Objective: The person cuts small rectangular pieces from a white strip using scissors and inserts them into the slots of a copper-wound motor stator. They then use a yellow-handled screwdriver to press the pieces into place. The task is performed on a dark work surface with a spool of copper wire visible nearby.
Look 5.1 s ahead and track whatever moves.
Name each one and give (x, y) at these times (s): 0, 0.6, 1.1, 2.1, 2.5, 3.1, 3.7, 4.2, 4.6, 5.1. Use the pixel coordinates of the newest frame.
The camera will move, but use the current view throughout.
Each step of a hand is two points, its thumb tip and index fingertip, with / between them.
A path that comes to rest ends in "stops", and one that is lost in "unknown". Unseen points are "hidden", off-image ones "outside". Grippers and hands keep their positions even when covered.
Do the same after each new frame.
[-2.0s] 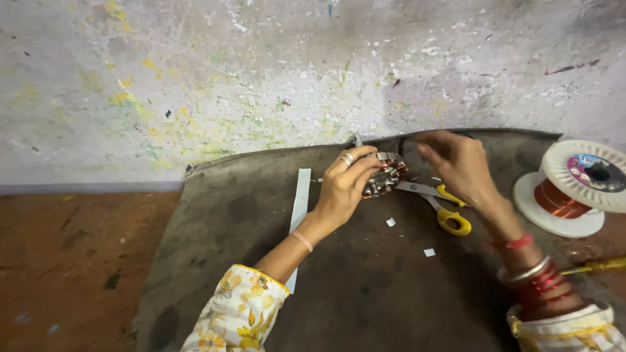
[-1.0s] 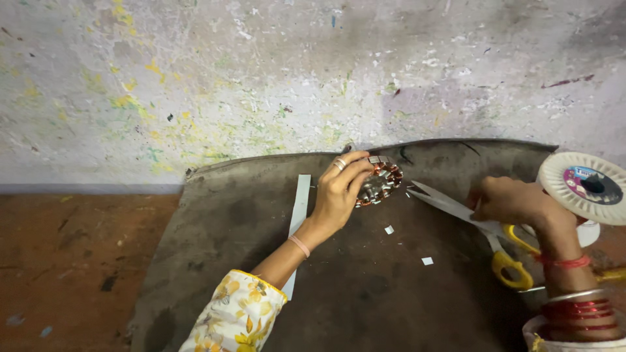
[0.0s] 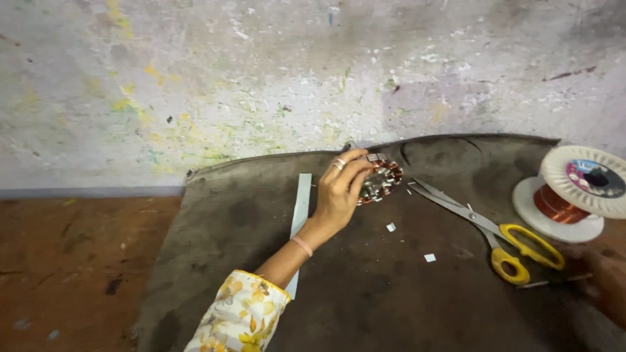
yellow-handled screwdriver: (583, 277) (525, 245) (414, 170) (437, 220) (435, 219) (444, 212) (424, 224) (438, 196) (416, 231) (404, 223)
right hand: (554, 265)/(555, 265) (529, 242)/(522, 223) (420, 166)/(414, 142) (415, 203)/(414, 195) (411, 200)/(417, 193) (415, 193)/(429, 191) (402, 203)/(415, 201) (408, 178)/(411, 171) (396, 199)/(400, 198) (387, 194)/(395, 196)

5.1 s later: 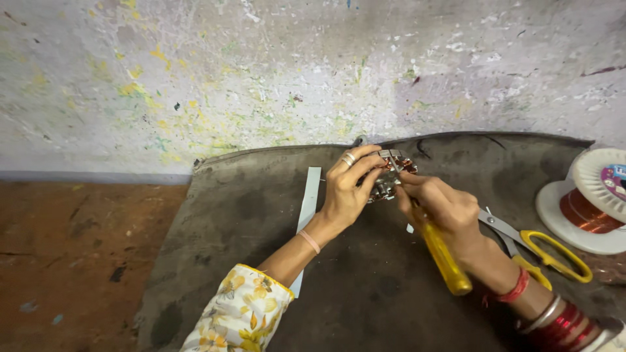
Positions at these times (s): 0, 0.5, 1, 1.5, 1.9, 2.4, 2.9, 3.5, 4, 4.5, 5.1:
yellow-handled screwdriver: (424, 221) (418, 200) (416, 203) (423, 217) (410, 215) (420, 193) (440, 239) (477, 196) (457, 223) (455, 231) (449, 230)
right hand: (401, 189)/(410, 191) (410, 188)/(403, 174) (394, 175)/(405, 175) (399, 184)/(411, 190) (391, 186)/(399, 184) (399, 172)/(405, 171) (411, 199)/(422, 209) (447, 171)/(451, 178) (422, 183)/(432, 194) (425, 190)/(433, 198) (422, 193)/(429, 201)

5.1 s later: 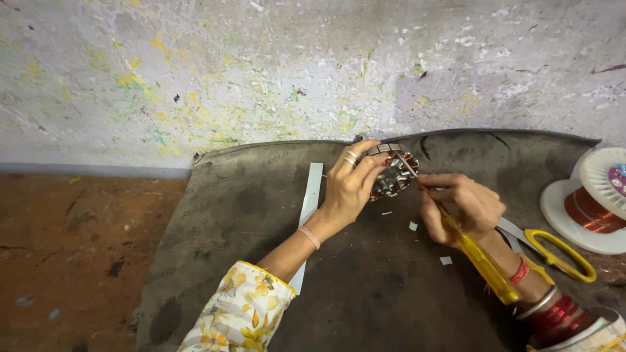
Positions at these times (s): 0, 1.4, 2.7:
yellow-handled screwdriver: (455, 229) (447, 232) (464, 218)
right hand: (427, 190)/(435, 198) (421, 194)/(428, 199) (430, 187)/(430, 181)

